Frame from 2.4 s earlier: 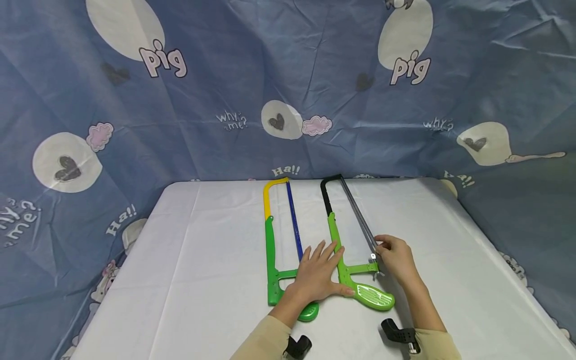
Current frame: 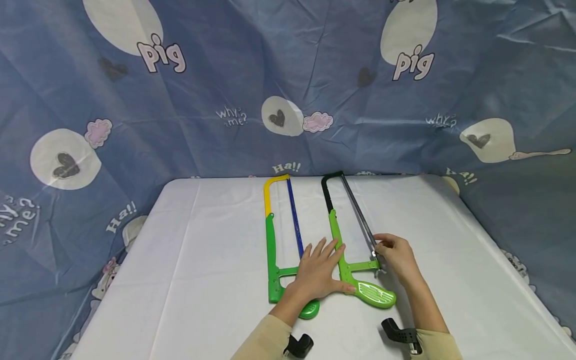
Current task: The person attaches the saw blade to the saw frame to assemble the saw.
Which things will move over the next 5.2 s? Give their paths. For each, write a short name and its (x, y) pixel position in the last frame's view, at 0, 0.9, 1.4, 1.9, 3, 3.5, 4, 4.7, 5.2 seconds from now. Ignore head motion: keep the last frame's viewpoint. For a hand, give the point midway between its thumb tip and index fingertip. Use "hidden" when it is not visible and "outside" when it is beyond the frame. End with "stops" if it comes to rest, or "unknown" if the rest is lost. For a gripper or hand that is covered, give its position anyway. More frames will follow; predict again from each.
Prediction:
right hand: (369, 242) (366, 243) (367, 242) (367, 242) (367, 242) (368, 242) (368, 244) (372, 254) (372, 268)

